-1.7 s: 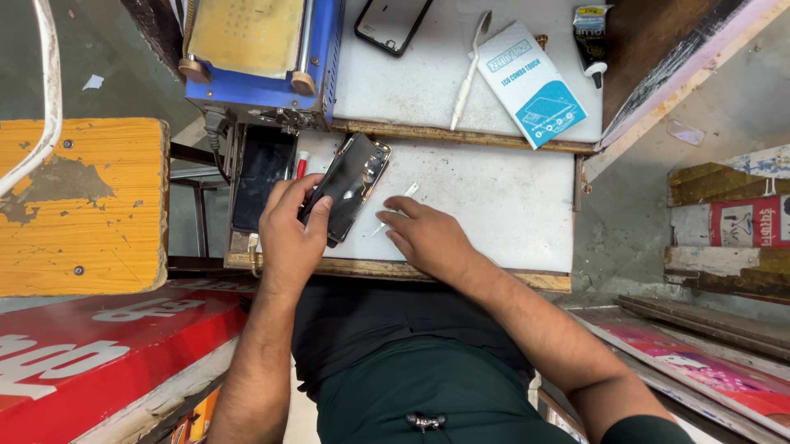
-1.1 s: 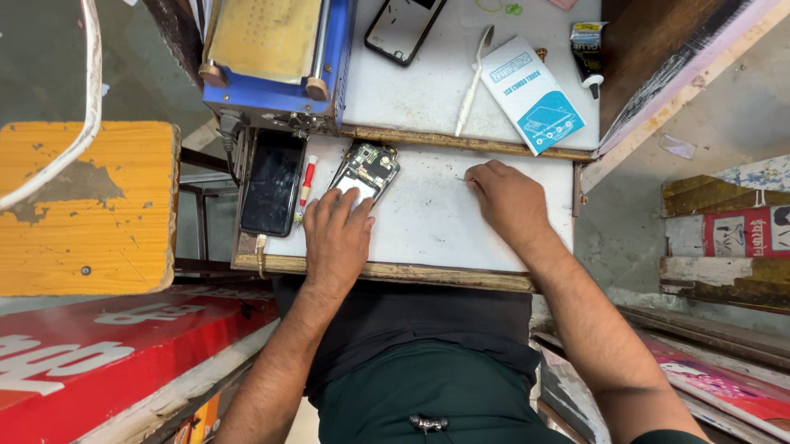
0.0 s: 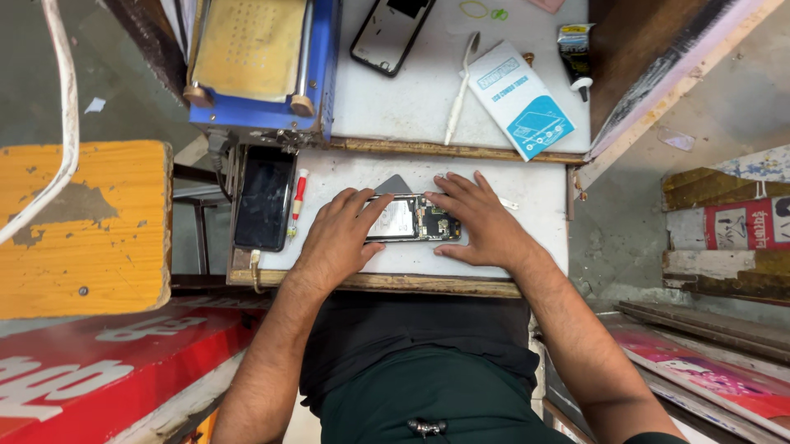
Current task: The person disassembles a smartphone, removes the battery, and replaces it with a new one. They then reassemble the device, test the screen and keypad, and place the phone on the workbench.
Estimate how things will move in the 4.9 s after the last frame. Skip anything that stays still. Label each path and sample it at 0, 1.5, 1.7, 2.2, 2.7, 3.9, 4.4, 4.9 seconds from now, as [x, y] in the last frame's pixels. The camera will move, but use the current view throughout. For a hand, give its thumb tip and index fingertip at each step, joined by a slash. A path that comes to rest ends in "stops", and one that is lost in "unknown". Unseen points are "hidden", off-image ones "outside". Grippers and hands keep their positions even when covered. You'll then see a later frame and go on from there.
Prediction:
opened smartphone with screen and white battery: [402, 218] [402, 203] [396, 203] [396, 196] [406, 177] [429, 174] [411, 192] [410, 193]
left hand: [382, 250]/[387, 194] [381, 231]/[384, 182] [367, 256]/[367, 239] [378, 248]/[376, 244] [375, 250]/[380, 244] [385, 213]/[392, 199] [360, 223]/[354, 211] [396, 217]/[392, 176]
right hand: [437, 255]/[429, 195] [440, 232]/[427, 180] [428, 237]/[414, 182] [410, 224]/[404, 179] [426, 207]/[431, 164] [442, 206]/[456, 166] [435, 220]/[435, 178] [438, 218]/[436, 183]

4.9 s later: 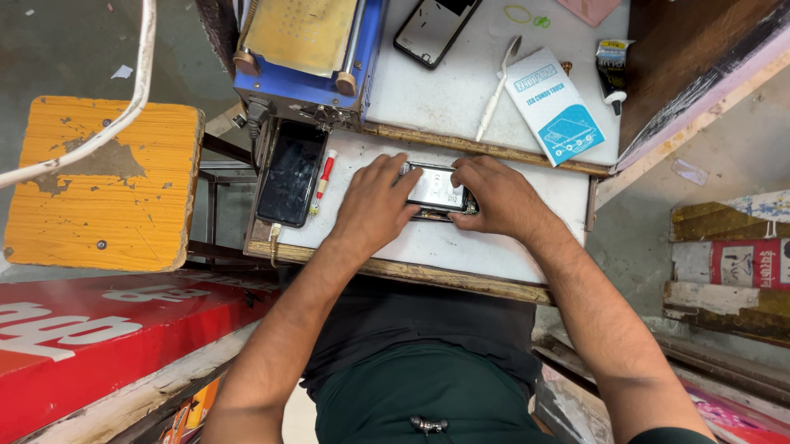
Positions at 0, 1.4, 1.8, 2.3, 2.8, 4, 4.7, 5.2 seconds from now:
opened smartphone with screen and white battery: [431, 189] [514, 197] [526, 198] [522, 210] [524, 211] [523, 213] [523, 221] [522, 224]
left hand: [414, 211]/[415, 170] [335, 179]/[338, 171] [353, 194]/[346, 176] [349, 163]/[345, 159] [362, 153]/[360, 144] [388, 200]/[387, 185] [405, 158]/[406, 153] [414, 248]/[419, 201]
right hand: [455, 217]/[458, 182] [518, 232]/[536, 189] [528, 234]/[553, 202] [526, 246]/[551, 216] [525, 244]/[552, 220] [525, 249]/[551, 224] [526, 256]/[552, 230] [527, 259]/[552, 231]

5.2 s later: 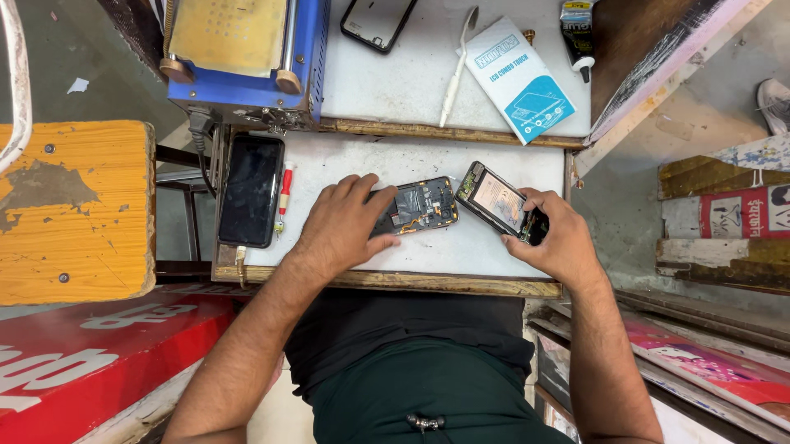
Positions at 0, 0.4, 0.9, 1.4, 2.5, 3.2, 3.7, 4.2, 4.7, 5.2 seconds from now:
opened smartphone with screen and white battery: [501, 203] [501, 203] [503, 201] [503, 202] [495, 212] [503, 208] [500, 218] [453, 239] [412, 250] [404, 210]
dark phone frame with gold contacts: [405, 207] [398, 210] [392, 209] [389, 208] [370, 182] [367, 193] stops
left hand: [393, 242]/[392, 192] [379, 246]/[384, 192] [445, 237]/[445, 230] [447, 230]/[446, 225] [352, 222]/[340, 177] [373, 231]/[365, 188] [410, 220]/[411, 216] [390, 212]/[378, 192] [380, 267]/[378, 249] [391, 234]/[392, 223]
right hand: [509, 239]/[531, 208] [508, 238]/[532, 208] [509, 236]/[534, 207] [510, 235]/[534, 206] [505, 245]/[521, 207] [513, 243]/[533, 212] [509, 251]/[527, 221] [473, 273]/[478, 237] [428, 214]/[409, 227] [426, 219]/[414, 210]

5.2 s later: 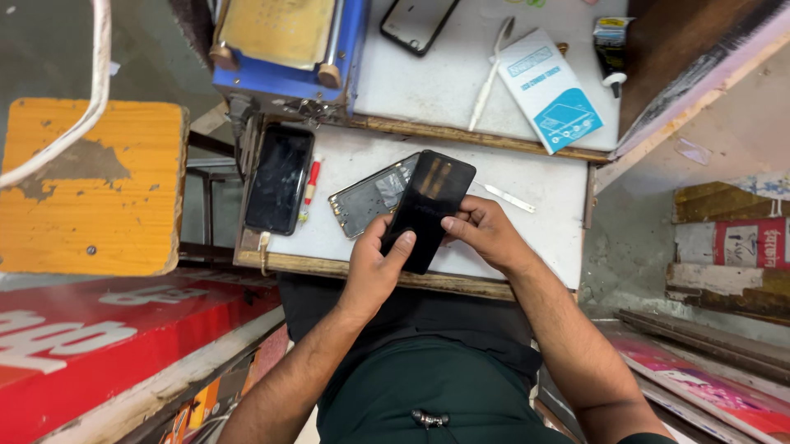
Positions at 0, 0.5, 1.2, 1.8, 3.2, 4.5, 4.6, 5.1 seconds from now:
opened smartphone with screen and white battery: [428, 210] [456, 215] [444, 217] [436, 221] [423, 211] stops
dark phone frame with gold contacts: [380, 195] [384, 195] [373, 184] [384, 182] [384, 192] [517, 102] [517, 98] [550, 41]
white and blue LCD box: [547, 90] [547, 90] [547, 90] [547, 90] [562, 75] [524, 143] [526, 140] [554, 98]
left hand: [412, 234]/[412, 223] [380, 234]/[377, 178] [364, 223]/[352, 185] [374, 223]/[359, 183] [377, 234]/[361, 195] [494, 169]/[512, 109] [489, 147]/[515, 97] [543, 107]/[556, 41]
right hand: [446, 222]/[434, 212] [466, 214]/[454, 212] [456, 212]/[444, 209] [449, 227]/[441, 216] [578, 83]/[590, 55] [567, 132]/[569, 105] [568, 132]/[571, 107] [579, 130]/[586, 122]

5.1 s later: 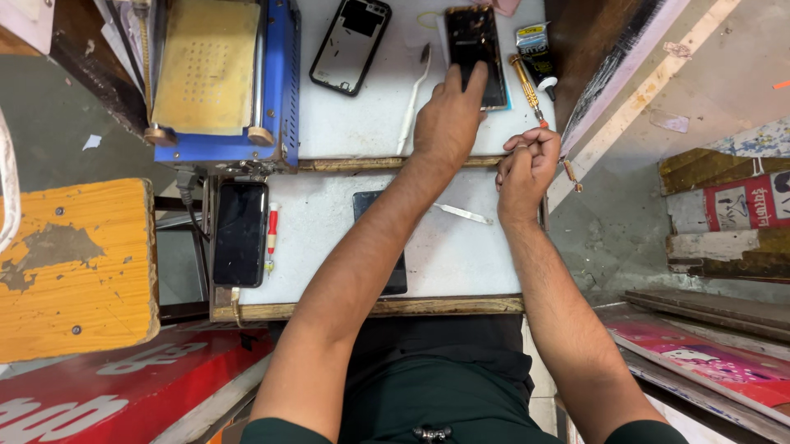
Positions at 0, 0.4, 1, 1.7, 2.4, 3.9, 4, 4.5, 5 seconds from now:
opened smartphone with screen and white battery: [384, 247] [384, 247] [385, 245] [380, 224] stops
left hand: [487, 117]/[484, 55] [358, 217]/[338, 191] [360, 245]/[368, 228] [362, 223]/[371, 200] [361, 220]/[373, 198] [363, 221]/[372, 197] [363, 220]/[373, 196] [361, 220]/[371, 198] [362, 212]/[373, 190]
right hand: [522, 134]/[527, 125] [515, 139]/[516, 132] [423, 248]/[416, 217] [402, 232]/[397, 200] [398, 241]/[400, 196] [394, 230]/[394, 203] [394, 230]/[392, 202] [408, 242]/[398, 196] [408, 251]/[400, 185]

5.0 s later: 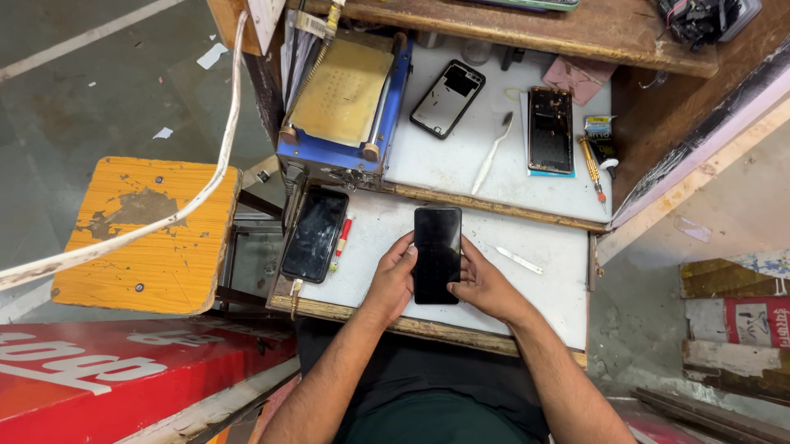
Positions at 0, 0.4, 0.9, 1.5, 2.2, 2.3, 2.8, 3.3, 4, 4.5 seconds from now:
left hand: [416, 243]/[428, 227] [417, 240]/[431, 224] [406, 239]/[418, 221] [402, 245]/[413, 226] [413, 252]/[415, 227] [432, 263]/[417, 225] [449, 283]/[423, 224] [463, 288]/[429, 223] stops
right hand: [448, 289]/[452, 227] [450, 286]/[451, 224] [453, 288]/[446, 229] [448, 285]/[446, 235] [448, 281]/[448, 241] [448, 281]/[450, 241] [462, 288]/[454, 241] [464, 268]/[460, 246] stops

